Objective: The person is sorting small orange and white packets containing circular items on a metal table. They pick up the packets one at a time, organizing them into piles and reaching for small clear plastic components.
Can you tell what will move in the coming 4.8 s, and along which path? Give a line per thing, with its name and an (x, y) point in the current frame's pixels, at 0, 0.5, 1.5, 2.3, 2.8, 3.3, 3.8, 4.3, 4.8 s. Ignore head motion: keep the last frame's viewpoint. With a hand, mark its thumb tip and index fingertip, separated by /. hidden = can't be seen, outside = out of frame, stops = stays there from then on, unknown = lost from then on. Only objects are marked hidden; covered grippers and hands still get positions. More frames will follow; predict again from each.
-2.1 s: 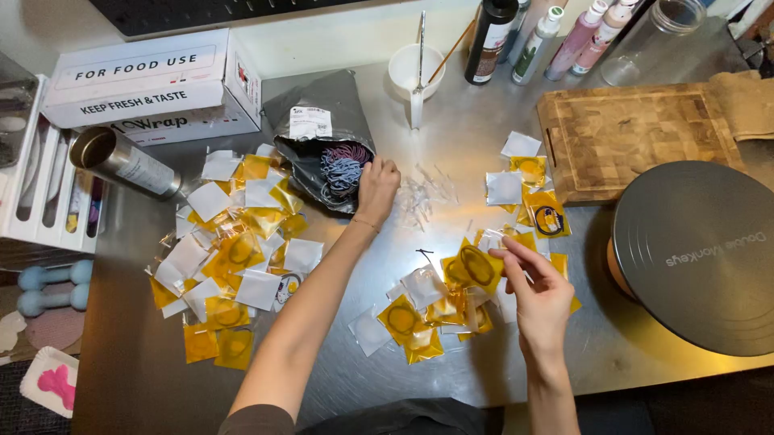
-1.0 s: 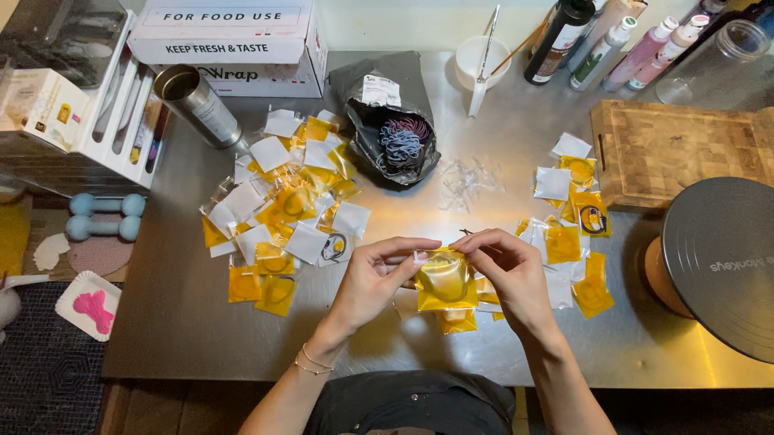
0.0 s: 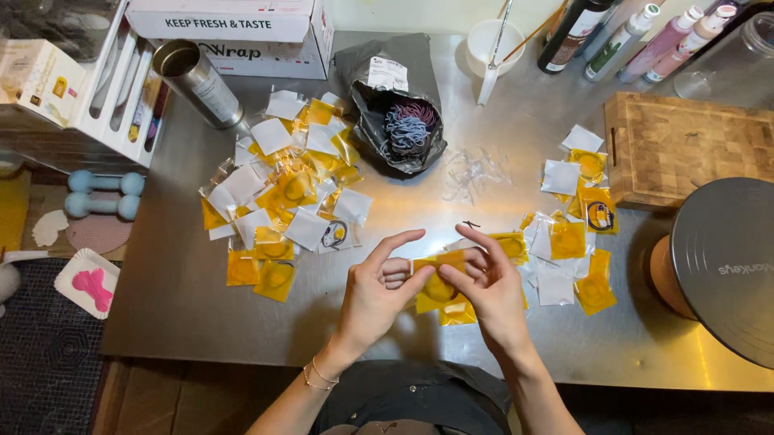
yellow packet with cord loop: (439, 283) (481, 271) hidden (492, 266) (492, 266) (492, 266) (492, 266) (492, 266) hidden
white-backed packet with dark cord: (335, 233) (334, 236) (463, 262) (505, 202) (494, 234) (517, 207) (558, 226) (524, 217) (456, 256)
left hand: (429, 273)/(426, 237) (370, 250)/(365, 237) (464, 249)/(478, 225) (499, 183)/(506, 175) (491, 212)/(497, 203) (503, 172)/(507, 172) (477, 145)/(479, 140) (513, 154)/(535, 172) (443, 226)/(454, 216)
right hand: (444, 274)/(457, 229) (487, 262)/(492, 253) (478, 236)/(470, 226) (516, 198)/(507, 184) (504, 224)/(496, 211) (525, 205)/(515, 186) (591, 216)/(590, 203) (565, 201)/(557, 185) (485, 232)/(477, 216)

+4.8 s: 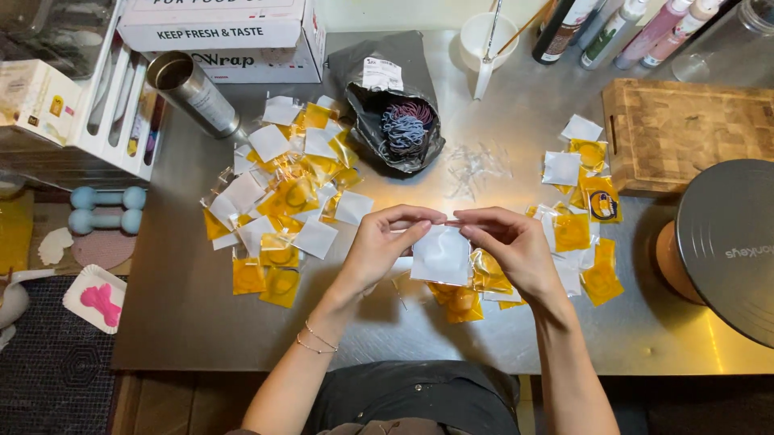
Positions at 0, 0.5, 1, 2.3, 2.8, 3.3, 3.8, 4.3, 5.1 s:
white-backed packet with dark cord: (441, 255) (443, 257) (436, 259) (469, 254) (463, 258) stops
white-backed clear packet: (316, 237) (316, 237) (316, 237) (302, 234) (325, 237) (426, 269) (473, 265) (504, 251) (544, 214)
left hand: (426, 226)/(438, 215) (414, 242)/(424, 229) (412, 248)/(418, 236) (345, 228)/(332, 215) (337, 234)/(334, 223) (429, 254)/(432, 234) (465, 247)/(475, 229) (506, 216)/(511, 211) (465, 139)/(462, 137)
right hand: (469, 229)/(462, 214) (469, 238)/(459, 238) (472, 241)/(456, 243) (478, 256)/(483, 246) (447, 242)/(445, 231) (444, 241)/(433, 241) (484, 250)/(481, 235) (521, 233)/(521, 216) (586, 197)/(584, 187)

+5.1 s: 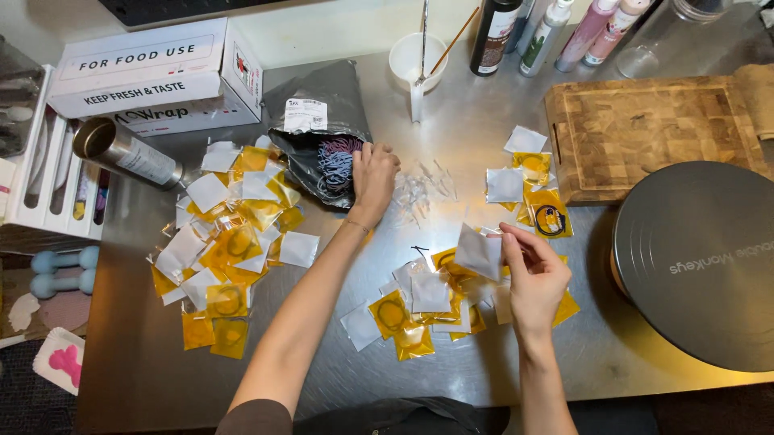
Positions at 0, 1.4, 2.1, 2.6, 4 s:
white-backed clear packet: (479, 251) (412, 294) (406, 294) (395, 287) (409, 312)
white-backed clear packet: (299, 249) (299, 249) (299, 249) (299, 249) (350, 300)
left hand: (401, 174)/(398, 172) (306, 327)/(327, 313) (302, 333)/(323, 326) (331, 328)/(304, 298) (323, 311)/(321, 295)
right hand: (507, 238)/(506, 226) (378, 316)/(368, 309) (383, 317)/(364, 318) (352, 327)/(360, 290) (351, 293)/(350, 279)

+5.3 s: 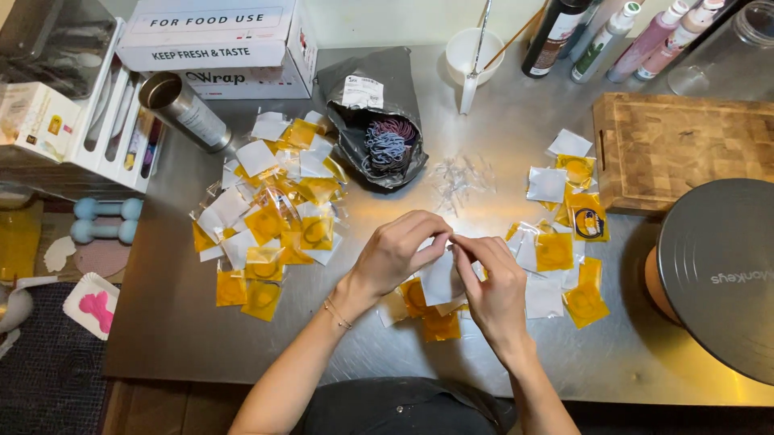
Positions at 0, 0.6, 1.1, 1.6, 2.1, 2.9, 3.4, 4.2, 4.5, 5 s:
white-backed clear packet: (440, 275) (536, 251) (509, 236) (439, 280) (414, 281) (416, 286) (414, 279) (432, 298) stops
yellow packet with dark cord loop: (316, 233) (316, 233) (316, 233) (316, 233) (316, 233) (316, 233) (316, 233) (316, 238) (341, 249) (420, 294)
left hand: (444, 239)/(442, 231) (458, 145)/(457, 144) (440, 158)/(439, 133) (425, 269)/(435, 254) (363, 269)/(382, 256) (375, 289)/(375, 271) (372, 295)/(360, 249) (314, 234)/(292, 221) (336, 245)/(333, 239) (416, 274)/(416, 252)
right hand: (456, 253)/(455, 237) (568, 235)/(567, 223) (557, 223)/(552, 209) (463, 254)/(453, 237) (417, 270)/(412, 252) (423, 278)/(408, 266) (403, 292)/(415, 243) (423, 282)/(432, 262) (414, 258)/(410, 246) (436, 264)/(431, 247)

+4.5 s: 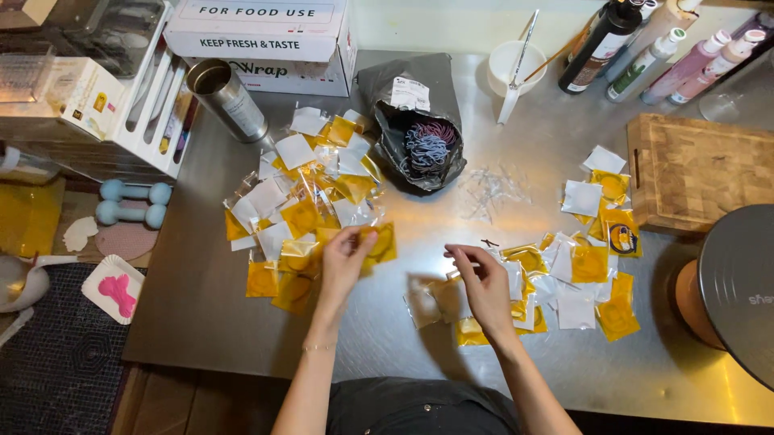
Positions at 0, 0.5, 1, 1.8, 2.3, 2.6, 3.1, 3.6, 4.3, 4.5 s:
yellow packet with dark cord loop: (376, 243) (471, 289) (518, 282) (577, 241) (567, 241) (560, 245) (496, 273) (447, 287) (447, 296) (444, 299)
left hand: (372, 238)/(369, 232) (478, 268)/(483, 245) (518, 266)/(530, 252) (513, 147)/(507, 145) (494, 155)/(494, 154) (500, 151)/(497, 137) (495, 252)/(501, 240) (434, 267)/(445, 249) (407, 277)/(430, 273) (411, 274)/(432, 274)
right hand: (456, 255)/(452, 244) (489, 262)/(482, 244) (531, 275)/(531, 259) (615, 233)/(613, 222) (607, 231)/(606, 219) (606, 239)/(604, 226) (527, 247)/(524, 229) (472, 267)/(467, 250) (487, 283)/(474, 275) (489, 288)/(474, 279)

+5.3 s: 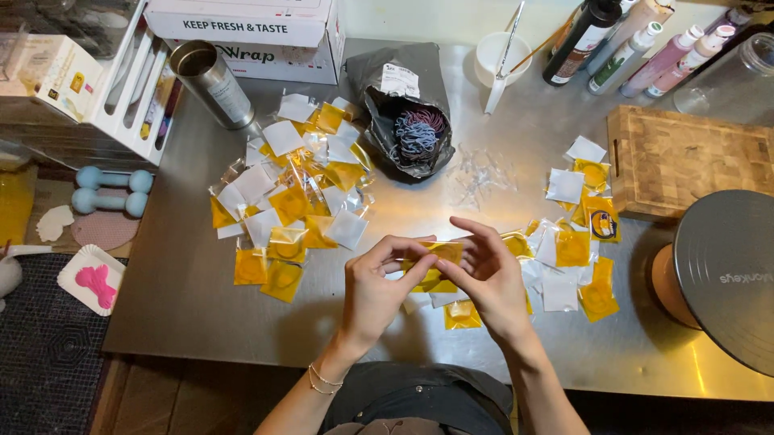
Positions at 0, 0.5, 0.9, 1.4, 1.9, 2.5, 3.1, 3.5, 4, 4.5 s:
yellow packet with dark cord loop: (433, 265) (398, 297) (407, 287) (407, 287) (407, 287) (407, 287) (407, 287) (407, 287) hidden hidden
white-backed clear packet: (346, 230) (346, 230) (347, 224) (411, 258) (475, 269) (515, 258) (515, 240) (527, 236) (523, 253) (516, 261)
left hand: (430, 260)/(425, 250) (385, 285)/(380, 269) (339, 217)/(326, 199) (401, 250)/(397, 233) (498, 244)/(507, 228) (536, 234)/(547, 215) (532, 205)/(534, 192) (554, 200)/(562, 181) (534, 224)/(547, 204) (559, 200)/(563, 180)
right hand: (445, 267)/(455, 222) (417, 287)/(414, 278) (416, 254)/(422, 237) (439, 238)/(432, 232) (504, 252)/(503, 236) (535, 242)/(538, 225) (539, 215)/(543, 202) (548, 213)/(549, 199) (545, 227)/(549, 208) (554, 228)/(553, 210)

